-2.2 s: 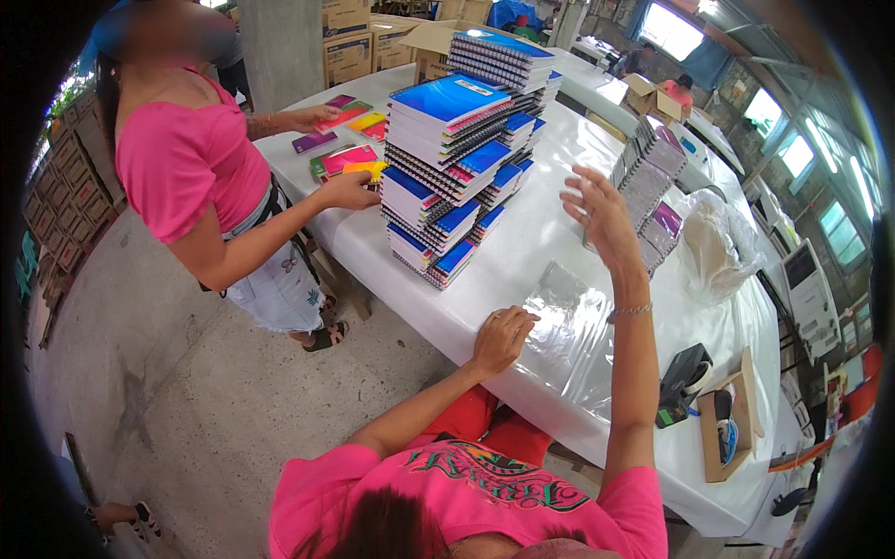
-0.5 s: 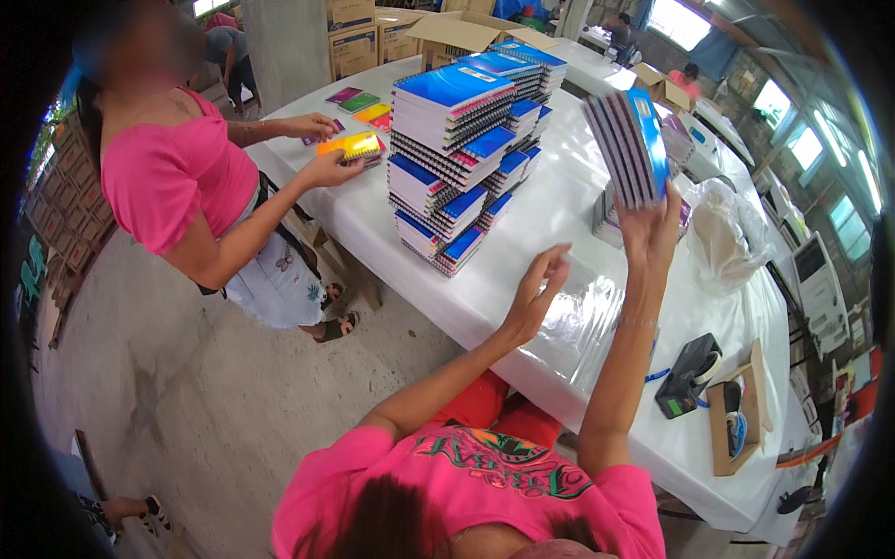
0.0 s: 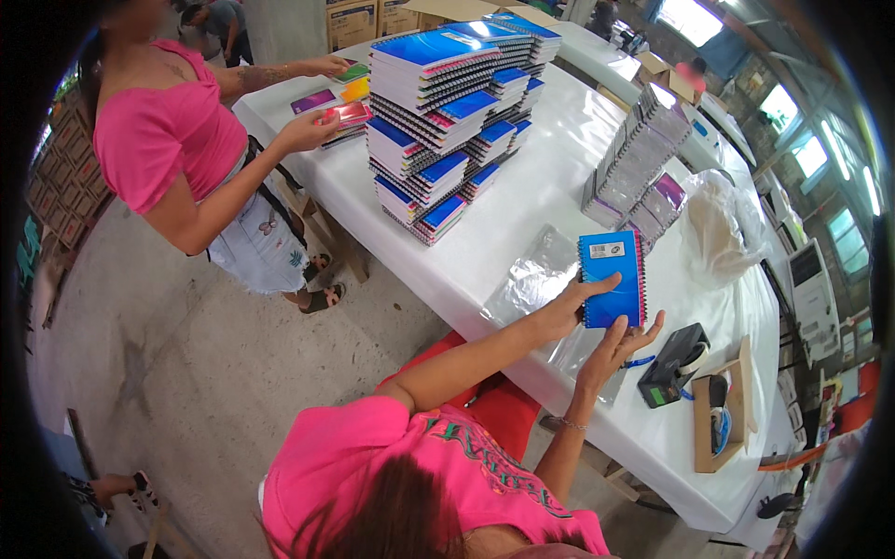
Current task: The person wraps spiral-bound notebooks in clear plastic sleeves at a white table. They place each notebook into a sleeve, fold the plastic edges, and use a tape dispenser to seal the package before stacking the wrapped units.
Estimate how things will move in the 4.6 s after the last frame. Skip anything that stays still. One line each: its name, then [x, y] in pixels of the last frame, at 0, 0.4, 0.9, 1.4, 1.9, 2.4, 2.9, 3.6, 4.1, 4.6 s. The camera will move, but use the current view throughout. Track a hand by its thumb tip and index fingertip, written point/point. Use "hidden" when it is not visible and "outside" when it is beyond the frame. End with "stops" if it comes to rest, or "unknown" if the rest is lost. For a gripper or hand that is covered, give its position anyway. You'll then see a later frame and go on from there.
bundle of blue spiral notebooks: [613, 279] [604, 295] [588, 306] [580, 301] [575, 308] [589, 305] stops
blue-handled cutting pliers: [636, 363] [636, 363] [636, 363] [636, 363] [636, 363] [636, 363] [636, 363] [636, 363] [636, 363] [631, 339]
left hand: [616, 275]/[619, 269] [587, 318]/[590, 274] [576, 322]/[579, 287] [564, 305]/[567, 279] [561, 302]/[565, 280] [562, 312]/[566, 284] [566, 316]/[569, 274] [582, 292]/[565, 296] [567, 280]/[543, 271] [536, 288]/[540, 261]
right hand: [626, 319]/[657, 310] [584, 323]/[630, 293] [561, 317]/[600, 297] [570, 322]/[587, 293] [578, 234]/[587, 232] [559, 329]/[594, 298] [576, 326]/[603, 301] [595, 307]/[582, 316] [607, 319]/[613, 324] [605, 347]/[612, 343]

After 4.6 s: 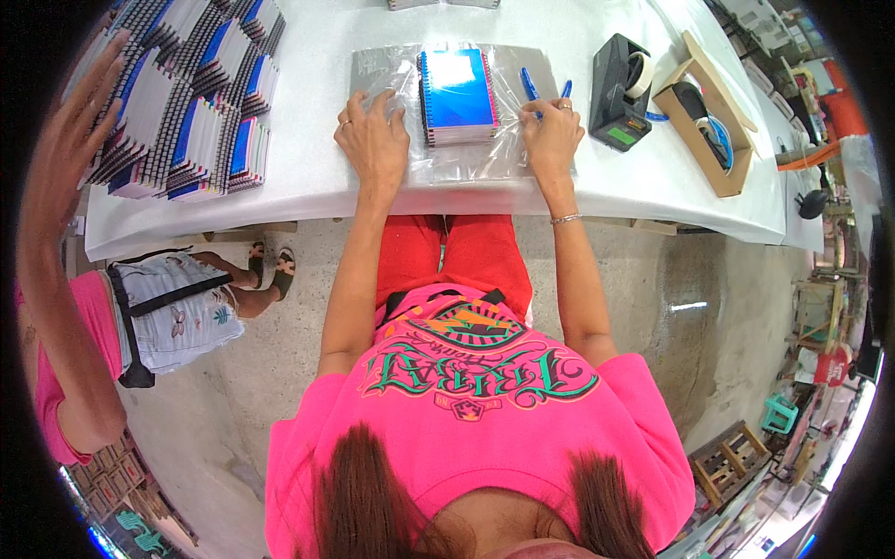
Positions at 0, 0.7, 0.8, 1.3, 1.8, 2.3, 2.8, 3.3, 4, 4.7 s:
blue-handled cutting pliers: [545, 94] [571, 98] stops
left hand: [399, 116]/[380, 90] [383, 107]/[363, 99] [385, 103]/[371, 103] [395, 71]/[384, 82] [429, 56]/[421, 62] [454, 69]/[443, 77] [452, 114]/[450, 69] [469, 121]/[461, 69] [472, 122]/[462, 68] unknown
right hand: [526, 117]/[531, 108] [516, 106]/[518, 97] [515, 101]/[523, 85] [523, 78]/[530, 84] [479, 64]/[486, 81] [467, 80]/[475, 80] [477, 72]/[480, 87] [471, 70]/[476, 85] [476, 106]/[463, 77] [662, 111]/[676, 118]

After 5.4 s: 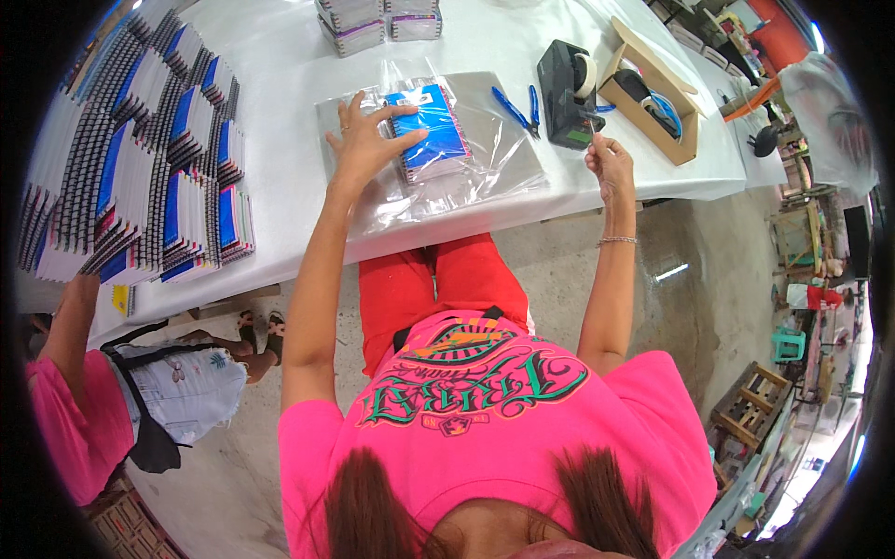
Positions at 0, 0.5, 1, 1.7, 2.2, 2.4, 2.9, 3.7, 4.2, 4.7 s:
clear plastic wrapping sheet: [428, 141] [430, 139] [429, 139] [439, 123] [420, 132] [421, 133] [421, 145] [420, 140] [419, 148] [423, 150]
strip of clear tape: [593, 129] [425, 99] [420, 119] hidden hidden hidden hidden hidden hidden hidden
left hand: [425, 141]/[409, 112] [428, 141]/[409, 109] [421, 142]/[401, 108] [433, 119]/[362, 78] [426, 141]/[365, 97] [429, 135]/[394, 93] [412, 120]/[410, 106] [409, 103]/[405, 87] [418, 120]/[415, 111] [415, 132]/[417, 125]
right hand: [595, 132]/[591, 142] [429, 105]/[441, 111] [418, 130]/[455, 111] [466, 118]/[482, 65] [447, 144]/[471, 84] [443, 144]/[458, 89] [440, 118]/[435, 103] [431, 98]/[414, 83] [433, 123]/[420, 96] [591, 104]/[585, 114]

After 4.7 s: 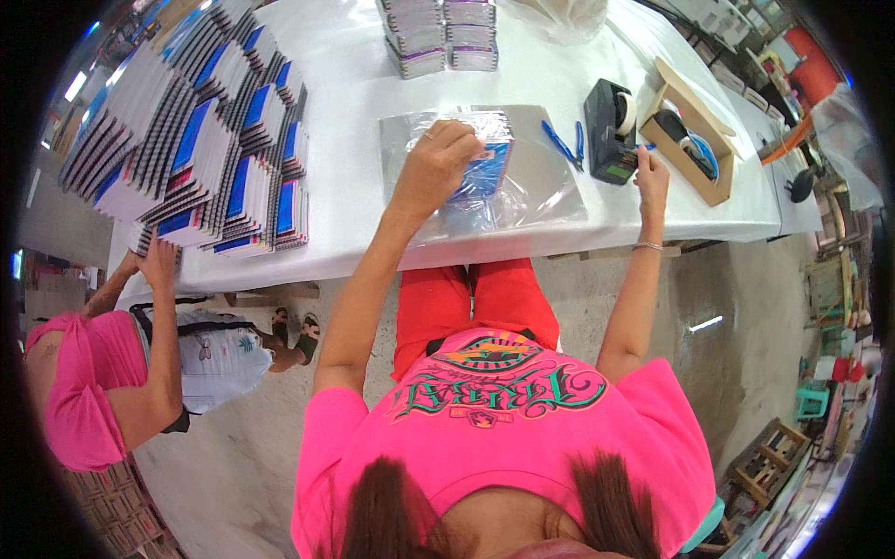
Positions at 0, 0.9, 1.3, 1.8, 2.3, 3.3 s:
bundle of blue spiral notebooks: [478, 164] [487, 161] [480, 161] [483, 150] [495, 160] [483, 139]
clear plastic wrapping sheet: [478, 172] [486, 171] [478, 173] [481, 162] [492, 174] [480, 144]
strip of clear tape: hidden [638, 205] [495, 150] [488, 153] hidden hidden
left hand: [473, 154]/[475, 148] [477, 154]/[482, 148] [474, 160]/[481, 151] [475, 160]/[491, 125] [519, 166]/[504, 114] [472, 171]/[439, 129]
right hand: [637, 146]/[632, 156] [642, 202]/[641, 210] [502, 141]/[500, 152] [492, 144]/[494, 158] [503, 193]/[525, 202] [500, 150]/[510, 112]

